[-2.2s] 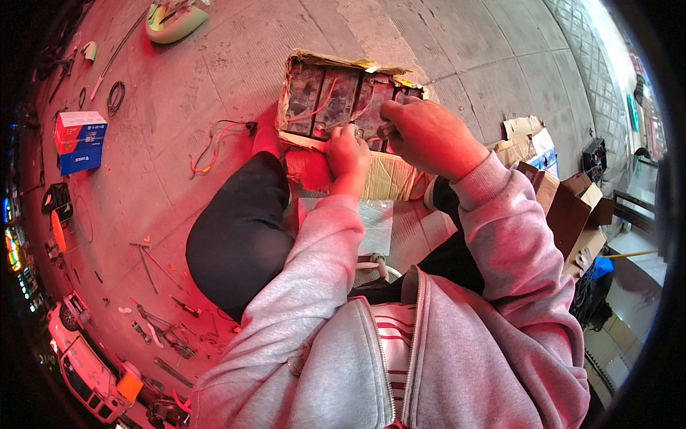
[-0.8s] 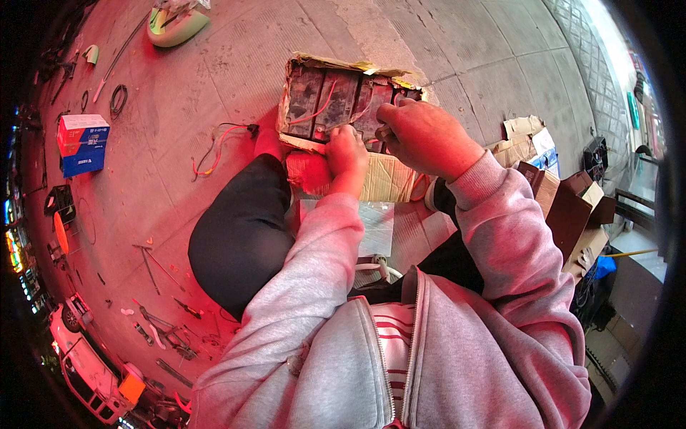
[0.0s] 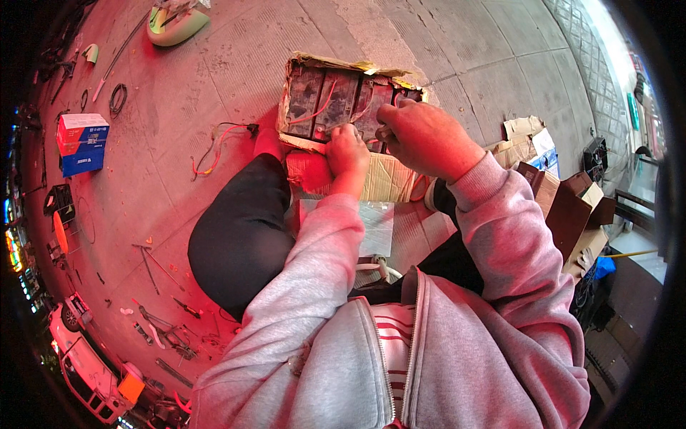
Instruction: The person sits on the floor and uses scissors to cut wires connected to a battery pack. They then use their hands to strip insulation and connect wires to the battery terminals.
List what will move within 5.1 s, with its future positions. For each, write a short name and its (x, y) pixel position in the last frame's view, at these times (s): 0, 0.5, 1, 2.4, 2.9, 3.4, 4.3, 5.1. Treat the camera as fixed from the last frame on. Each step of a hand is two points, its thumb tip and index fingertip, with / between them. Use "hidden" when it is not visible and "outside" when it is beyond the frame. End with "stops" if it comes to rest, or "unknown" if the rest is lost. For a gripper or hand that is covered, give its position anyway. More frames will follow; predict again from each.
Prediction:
wooden-handled screwdriver: (383, 134) (383, 133) (383, 134) (343, 114) (337, 113) (334, 112) (330, 122) (315, 110)
left hand: (357, 137)/(353, 133) (359, 136)/(355, 134) (356, 135)/(354, 136) (359, 142)/(353, 135) (363, 140)/(353, 130) (367, 135)/(353, 125) (365, 134)/(354, 129) (328, 111)/(304, 114)
right hand: (386, 134)/(393, 124) (386, 134)/(393, 125) (385, 137)/(393, 125) (334, 125)/(347, 112) (329, 124)/(345, 114) (330, 94)/(352, 113) (325, 123)/(344, 115) (314, 116)/(331, 100)

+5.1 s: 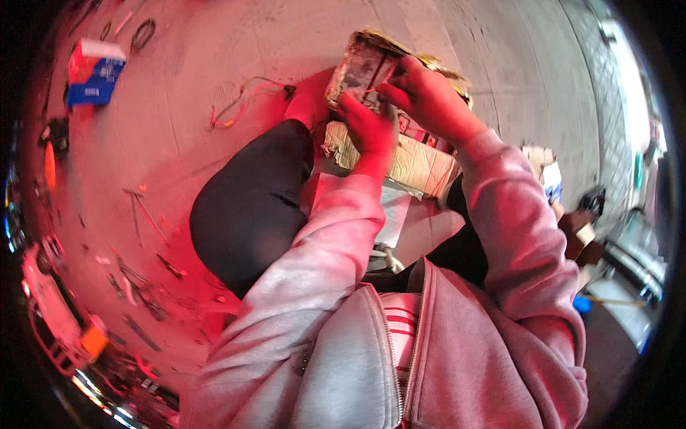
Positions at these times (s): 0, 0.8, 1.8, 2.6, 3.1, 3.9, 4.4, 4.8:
wooden-handled screwdriver: (384, 86) hidden hidden (397, 90) (379, 95) (373, 96) (384, 100) (379, 99)
left hand: (388, 91)/(361, 87) (376, 36)/(354, 44) (295, 1)/(305, 3) (352, 93)/(326, 84) (336, 87)/(328, 92) (364, 101)/(364, 99) (354, 87)/(354, 83) (354, 86)/(354, 82)
right hand: (382, 91)/(401, 81) (320, 89)/(315, 80) (370, 73)/(386, 63) (384, 97)/(407, 90) (385, 95)/(400, 85) (390, 98)/(393, 81) (403, 108)/(405, 89) (398, 107)/(399, 85)

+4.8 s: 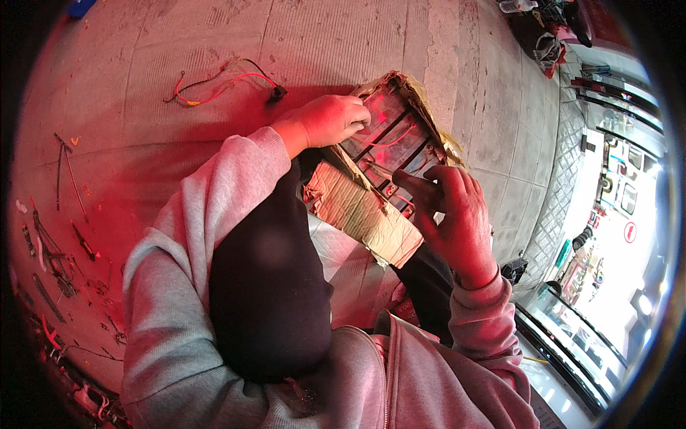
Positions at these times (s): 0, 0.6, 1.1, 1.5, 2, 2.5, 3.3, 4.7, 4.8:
wooden-handled screwdriver: (404, 179) (406, 179) (403, 181) (406, 181) (405, 179) (408, 178) (406, 180) (418, 180) (423, 181)
right hand: (420, 197)/(434, 178) (420, 205)/(433, 186) (418, 199)/(433, 181) (419, 205)/(434, 185) (415, 200)/(434, 181) (426, 199)/(442, 179) (423, 202)/(435, 179) (436, 199)/(446, 183) (442, 197)/(450, 184)

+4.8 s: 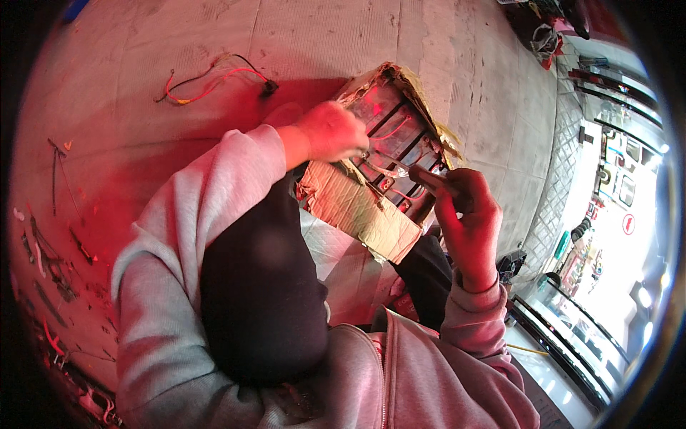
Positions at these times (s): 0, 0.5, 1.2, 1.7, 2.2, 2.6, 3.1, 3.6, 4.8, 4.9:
wooden-handled screwdriver: (419, 175) (413, 184) (418, 185) (409, 195) (480, 218) (491, 253) (504, 265) (557, 247) (552, 253) (551, 253)
short pale jumper wire: (383, 169) (382, 168) (385, 176) (379, 178) (403, 182) (488, 255) (527, 315) (580, 293) (571, 303) (571, 303)
left hand: (357, 145)/(354, 142) (359, 152)/(357, 150) (361, 152)/(363, 145) (360, 156)/(361, 151) (371, 154)/(375, 154) (434, 198)/(442, 195) (515, 221)/(511, 209) (326, 131)/(324, 124) (332, 128)/(323, 120) (333, 129)/(323, 121)
right hand: (440, 192)/(448, 178) (429, 205)/(439, 190) (433, 204)/(440, 193) (427, 205)/(432, 197) (524, 217)/(519, 207) (478, 250)/(499, 213) (501, 279)/(484, 266) (570, 252)/(554, 232) (559, 263)/(546, 246) (559, 263)/(545, 246)

